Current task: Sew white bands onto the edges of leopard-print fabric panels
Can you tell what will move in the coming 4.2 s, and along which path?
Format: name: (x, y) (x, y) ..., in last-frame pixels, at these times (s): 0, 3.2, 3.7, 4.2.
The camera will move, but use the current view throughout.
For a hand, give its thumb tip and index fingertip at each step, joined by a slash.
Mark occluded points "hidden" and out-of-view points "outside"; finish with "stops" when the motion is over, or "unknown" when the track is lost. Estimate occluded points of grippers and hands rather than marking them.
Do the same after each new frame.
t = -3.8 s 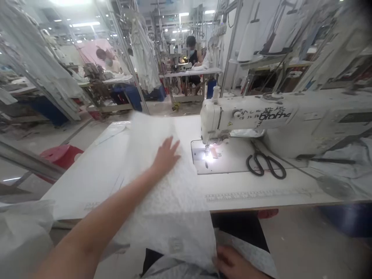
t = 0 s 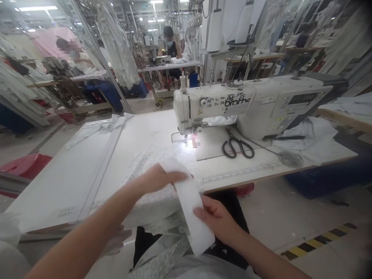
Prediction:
leopard-print fabric panel with small patch: (152, 182) (157, 175) stops
white fabric band: (187, 198) (189, 173) stops
left hand: (186, 178)/(189, 179) (186, 154)/(189, 145) (186, 157)/(189, 151) (185, 150)/(186, 144)

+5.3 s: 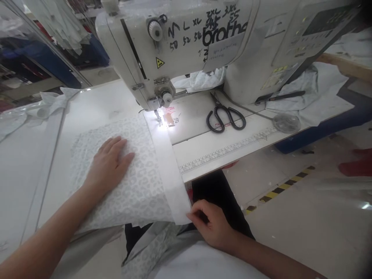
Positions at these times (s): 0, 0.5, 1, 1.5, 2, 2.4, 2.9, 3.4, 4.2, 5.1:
leopard-print fabric panel with small patch: (129, 180) (112, 186) (110, 184) (108, 167) (117, 168) (107, 158) (115, 157) (116, 157) (116, 158) (108, 157)
white fabric band: (170, 172) (167, 178) (163, 171) (160, 157) (163, 155) (159, 150) (164, 152) (167, 156) (167, 155) (160, 154)
left hand: (131, 153)/(126, 141) (147, 164)/(153, 151) (156, 166)/(157, 147) (155, 150)/(159, 140) (152, 129)/(151, 124) (164, 201)/(172, 166) (175, 207)/(183, 202) (177, 213)/(186, 210) (185, 213)/(189, 211) (161, 158)/(161, 146)
right hand: (192, 214)/(192, 218) (187, 223)/(178, 224) (174, 202)/(174, 207) (166, 156)/(163, 165) (162, 133)/(158, 141) (190, 195)/(181, 195) (184, 206)/(188, 211) (188, 212)/(192, 219) (196, 207)/(191, 206) (181, 195)/(175, 205)

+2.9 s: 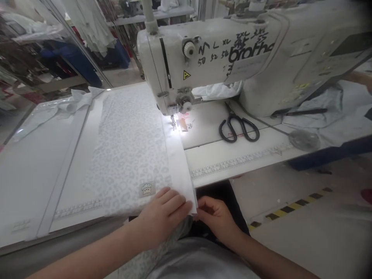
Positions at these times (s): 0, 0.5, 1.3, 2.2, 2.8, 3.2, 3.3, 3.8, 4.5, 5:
leopard-print fabric panel with small patch: (133, 155) (134, 155) (133, 155) (126, 154) (127, 139) (129, 133) (128, 131) (127, 123) (126, 120) (127, 120)
white fabric band: (177, 155) (180, 159) (179, 158) (174, 156) (168, 135) (164, 126) (163, 124) (158, 112) stops
left hand: (184, 211)/(192, 207) (184, 217)/(194, 215) (193, 218)/(197, 217) (173, 161)/(174, 149) (169, 147)/(170, 136) (165, 132)/(164, 124) (164, 128)/(162, 122) (164, 139)/(170, 136) (166, 140)/(173, 140) (164, 139)/(174, 136)
right hand: (192, 211)/(195, 217) (196, 218)/(198, 226) (205, 214)/(199, 213) (191, 200)/(184, 209) (179, 156)/(178, 165) (174, 139)/(176, 148) (173, 137)/(175, 144) (177, 134)/(172, 140) (182, 134)/(175, 135) (180, 139)/(173, 137)

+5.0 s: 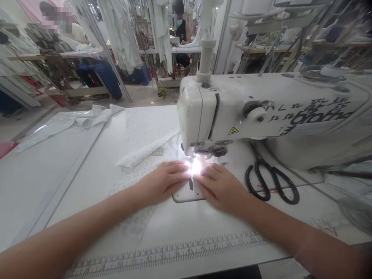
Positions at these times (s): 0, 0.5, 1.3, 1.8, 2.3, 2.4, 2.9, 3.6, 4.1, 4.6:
leopard-print fabric panel with small patch: (145, 153) (147, 144) (145, 147) (96, 174) (4, 224) (0, 227) (82, 168) (96, 163) (98, 162) (92, 165)
white fabric band: (180, 149) (179, 140) (179, 139) (109, 185) outside outside (87, 200) (80, 200) (84, 197) (77, 203)
left hand: (184, 183)/(195, 179) (184, 173)/(193, 167) (183, 173)/(189, 166) unknown
right hand: (203, 186)/(194, 180) (205, 182)/(197, 174) (206, 176)/(202, 170) (172, 203)/(159, 189) outside/(88, 254) outside/(124, 248) (198, 201)/(193, 180) (199, 200)/(196, 175) (199, 199)/(196, 173) (201, 201)/(195, 176)

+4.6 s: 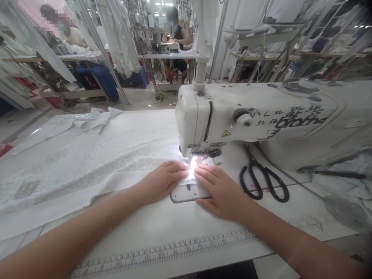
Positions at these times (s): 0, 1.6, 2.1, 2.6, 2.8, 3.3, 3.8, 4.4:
leopard-print fabric panel with small patch: (93, 167) hidden outside hidden outside (10, 278) (20, 271) (24, 261)
white fabric band: (78, 203) hidden outside hidden outside outside outside outside
black scissors: (259, 174) (263, 177) (212, 261) outside outside outside outside outside
right hand: (198, 201)/(192, 177) (265, 187)/(272, 188) outside/(219, 268) outside outside outside outside outside

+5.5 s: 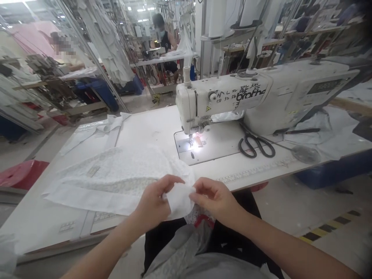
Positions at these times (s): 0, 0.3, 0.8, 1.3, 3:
leopard-print fabric panel with small patch: (119, 172) (110, 184) (118, 208) (129, 213) outside
white fabric band: (110, 202) (103, 215) (101, 260) (112, 263) (143, 248)
leopard-print fabric panel: (177, 248) (177, 248) (177, 248) (177, 248) (206, 254)
left hand: (183, 197)/(182, 185) (180, 210)/(194, 207) outside/(212, 276) (183, 231)/(186, 224) (152, 249)/(159, 243)
right hand: (191, 194)/(196, 198) (203, 212)/(201, 201) (215, 269)/(217, 262) (195, 239)/(204, 232) (243, 241)/(241, 242)

